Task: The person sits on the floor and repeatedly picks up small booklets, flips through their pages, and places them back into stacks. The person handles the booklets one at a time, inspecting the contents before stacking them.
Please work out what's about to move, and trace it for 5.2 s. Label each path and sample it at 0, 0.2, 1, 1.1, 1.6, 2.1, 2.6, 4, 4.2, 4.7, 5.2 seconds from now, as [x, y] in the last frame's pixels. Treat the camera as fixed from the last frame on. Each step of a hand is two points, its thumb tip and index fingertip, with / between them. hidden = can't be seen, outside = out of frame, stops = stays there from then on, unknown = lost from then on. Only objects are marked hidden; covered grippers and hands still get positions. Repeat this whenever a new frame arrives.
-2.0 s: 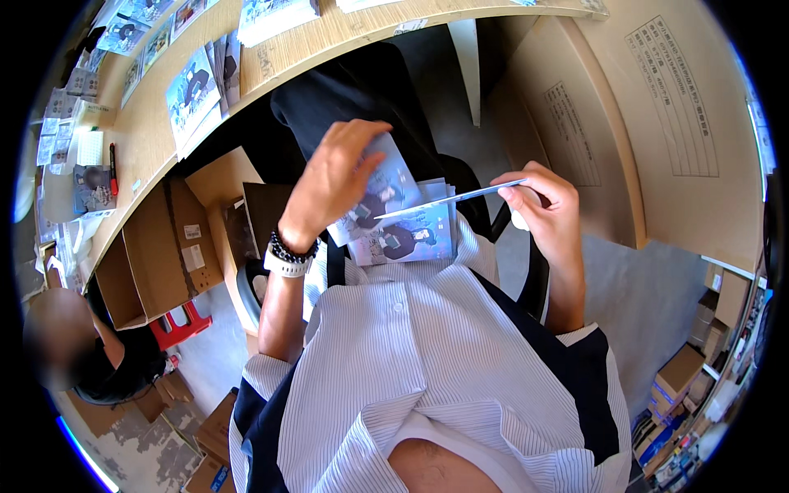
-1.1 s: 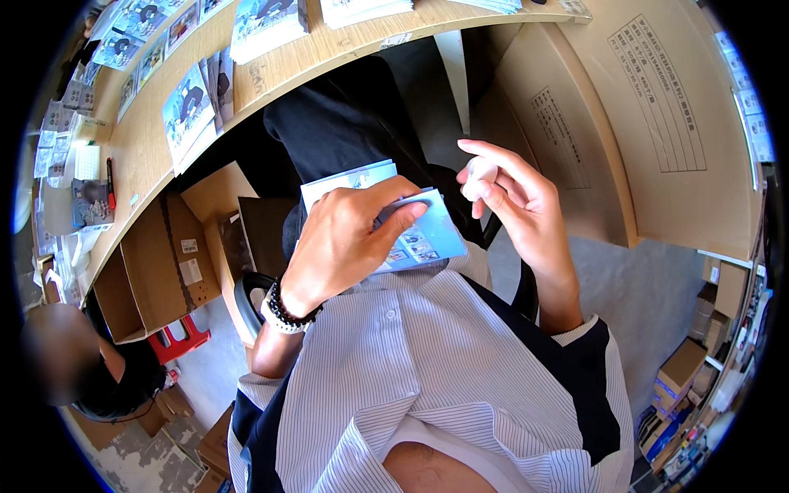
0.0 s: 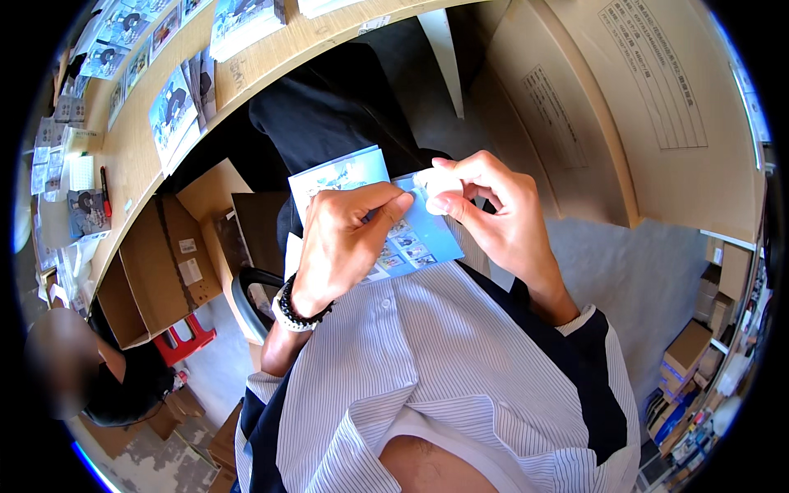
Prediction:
small white round tool: [440, 187] [443, 192] [435, 228] [437, 200] [449, 155] [417, 166] [421, 193] [436, 153] [426, 159] [431, 174] [454, 215]
blue illustrated booklet: [407, 234] [412, 237] [381, 240] [392, 209] [393, 210] [389, 212] [327, 171] [397, 212] [396, 216] [402, 229] [231, 170]
left hand: [403, 203]/[402, 201] [406, 209]/[404, 207] [396, 180]/[419, 179] [364, 164]/[407, 178] [397, 196]/[391, 179] [398, 196]/[391, 185] [302, 128]/[299, 137] [403, 192]/[397, 184] [403, 195]/[396, 189] [404, 191]/[406, 189] [208, 130]/[230, 134]
right hand: [437, 199]/[447, 188] [438, 202]/[443, 183] [429, 232]/[437, 219] [436, 208]/[448, 193] [450, 160]/[440, 118] [425, 167]/[400, 128] [431, 189]/[415, 169] [439, 156]/[433, 122] [423, 159]/[413, 130] [434, 168]/[420, 141] [455, 205]/[446, 182]

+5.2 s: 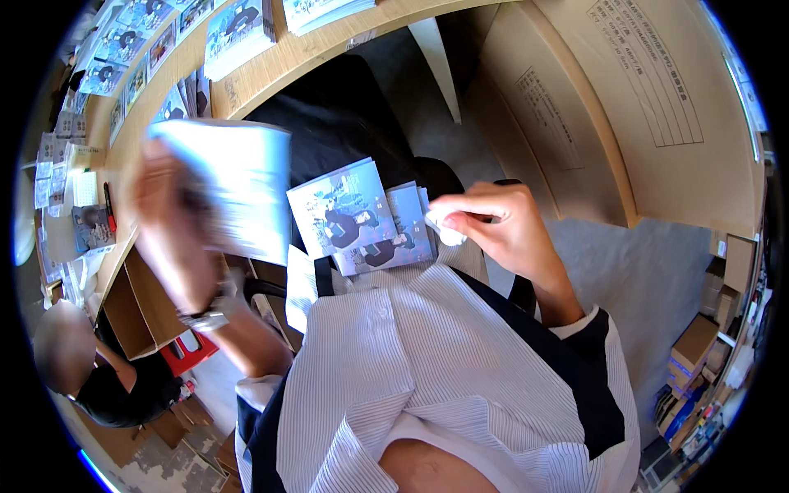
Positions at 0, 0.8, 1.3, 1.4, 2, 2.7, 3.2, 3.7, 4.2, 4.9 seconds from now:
small white round tool: [445, 224] [444, 203] [477, 224] [474, 221] [456, 204] [438, 188] [446, 158] [407, 198] [407, 182] [466, 184]
blue illustrated booklet: [231, 189] [350, 199] [387, 264] [374, 247] [380, 234] [384, 249] stops
blue illustrated booklet: [341, 208] [341, 208] [341, 208] [341, 208] [349, 194] [328, 141] [336, 181] [365, 222] [369, 222] [345, 227]
blue illustrated booklet: hidden hidden hidden hidden hidden [338, 144] [312, 150] stops
left hand: [207, 153]/[229, 156] [328, 180]/[324, 164] [398, 317]/[401, 265] [405, 319]/[410, 275] [351, 192]/[341, 174] [323, 118]/[314, 99] [334, 160]/[329, 140] [374, 189]/[371, 185] [392, 209]/[387, 201] [344, 194]/[342, 190]
right hand: [446, 215]/[436, 193] [442, 194]/[417, 176] [439, 235]/[429, 225] [434, 233]/[423, 226] [446, 213]/[433, 210] [434, 196]/[442, 184] [443, 159]/[431, 145] [406, 198]/[409, 189] [411, 182]/[400, 159] [465, 182]/[462, 168]

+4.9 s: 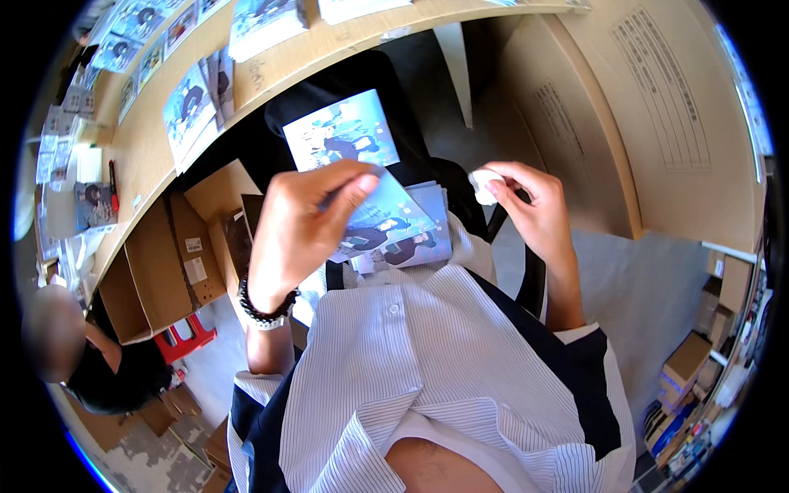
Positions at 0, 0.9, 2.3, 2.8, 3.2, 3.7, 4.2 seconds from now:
small white round tool: [486, 185] [454, 147] [451, 230] [479, 201] [477, 181] [490, 153] [425, 158]
blue illustrated booklet: [376, 216] [381, 235] [381, 235] [381, 235] hidden hidden hidden
blue illustrated booklet: [340, 134] [374, 148] [362, 183] [366, 209] [383, 235] hidden hidden
stack of blue booklets: [404, 244] [404, 244] [404, 244] [404, 244] [392, 232] [392, 195] [385, 199]
left hand: [370, 184]/[366, 181] [377, 138]/[363, 115] [320, 160]/[324, 156] [360, 183]/[358, 167] [390, 231]/[372, 198] [376, 226]/[367, 187] [390, 216]/[372, 167]
right hand: [485, 183]/[482, 170] [459, 145]/[450, 135] [450, 226]/[443, 217] [483, 197]/[469, 189] [480, 172]/[469, 172] [495, 145]/[478, 145] [446, 143]/[420, 143]

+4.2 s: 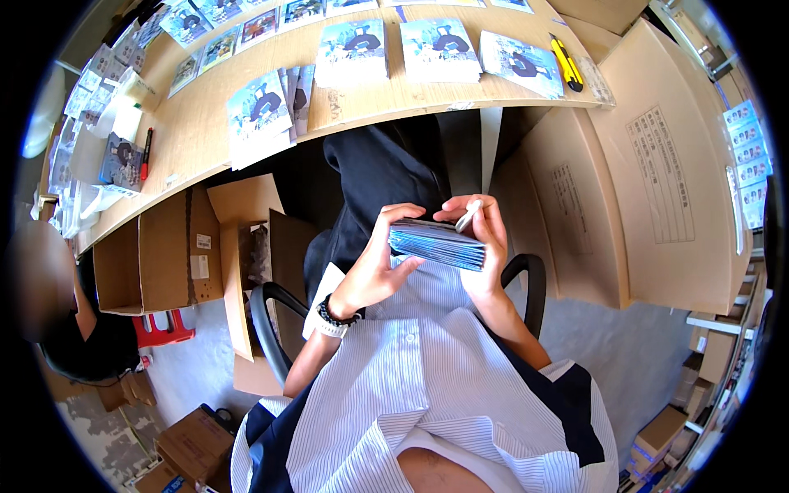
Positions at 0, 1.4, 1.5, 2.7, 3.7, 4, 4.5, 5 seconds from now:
small white round tool: [467, 217] [439, 222] [436, 223] hidden hidden hidden [454, 260] [464, 217]
stack of blue booklets: [436, 244] [200, 134] stops
stack of blue booklet sleeves: [268, 113] [268, 113] [268, 113] [260, 101] [424, 260] [434, 267] [430, 276] [374, 229]
left hand: [425, 261]/[420, 216] [263, 143]/[246, 98] [272, 147]/[259, 102] [250, 136]/[237, 111] [408, 276]/[414, 221] [417, 286]/[415, 226] [418, 290]/[416, 237] [369, 236]/[346, 202]
right hand: [487, 208]/[465, 204] [455, 210]/[441, 211] [452, 211]/[439, 212] [391, 212]/[374, 213] [429, 301]/[423, 242] [430, 297]/[442, 254] [428, 299]/[443, 265] [465, 225]/[462, 199]

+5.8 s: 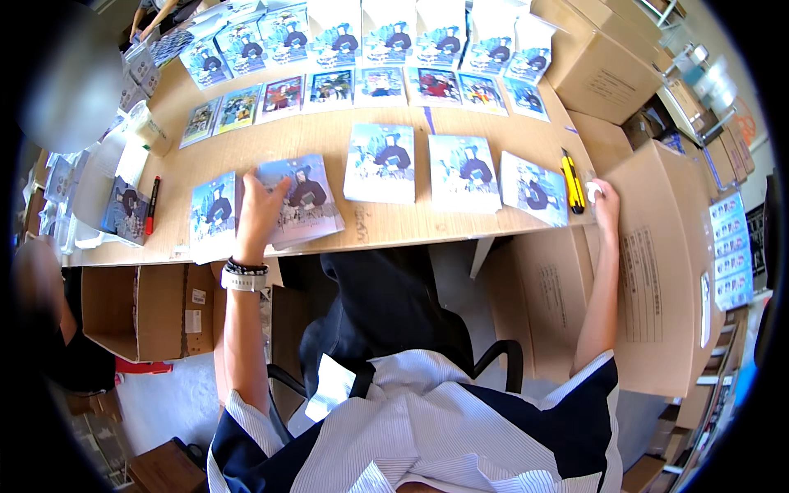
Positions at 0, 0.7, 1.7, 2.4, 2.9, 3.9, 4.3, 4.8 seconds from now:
stack of blue booklet sleeves: [300, 200] [287, 204] [299, 236] [404, 262] [412, 301] [456, 309] [480, 282] [486, 301]
stack of blue booklets: [380, 163] [380, 163] [380, 163] [380, 163] [383, 208] [380, 216] stops
stack of blue booklets: [464, 173] [464, 173] [464, 173] [464, 173] [464, 173] [466, 202] [472, 206] [465, 201]
left hand: [286, 179]/[261, 172] [279, 197]/[252, 167] [287, 282]/[296, 238] [366, 142]/[370, 139] [387, 185]/[380, 166] [464, 186]/[456, 162] [476, 188]/[470, 159] [522, 190]/[512, 165]
right hand: [595, 190]/[591, 180] [364, 238]/[365, 187] [308, 245]/[314, 196] [415, 267]/[416, 213] [424, 305]/[428, 264] [469, 322]/[475, 273] [493, 295]/[495, 243] [497, 319]/[505, 259]

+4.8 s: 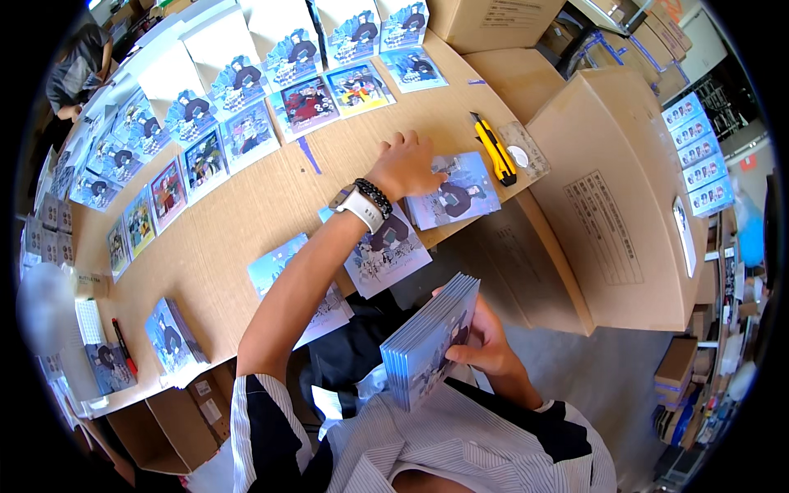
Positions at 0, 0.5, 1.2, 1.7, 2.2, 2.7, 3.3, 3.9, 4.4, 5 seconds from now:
stack of blue booklets: [175, 339] [175, 339] [191, 343] [179, 360] stops
stack of blue booklet sleeves: [430, 341] [431, 335] [334, 375] [206, 330] [210, 334] [222, 324] [230, 336] [231, 338] [217, 340] [228, 341]
single blue booklet sleeve: hidden hidden hidden hidden hidden hidden [233, 331] [228, 337] [220, 339] [438, 105]
left hand: [442, 179]/[423, 152] [430, 182]/[408, 161] [187, 313]/[170, 306] [186, 354]/[180, 317] [214, 346]/[193, 334] [258, 344]/[214, 335] [267, 381]/[222, 306] [268, 374]/[231, 320] [251, 356]/[232, 329] [261, 358]/[246, 327]
right hand: [445, 360]/[439, 284] [442, 355]/[436, 281] [346, 389]/[322, 324] [223, 336]/[215, 303] [224, 339]/[206, 288] [235, 373]/[209, 279] [254, 389]/[212, 289] [247, 378]/[205, 292] [236, 375]/[205, 290] [412, 105]/[458, 69]

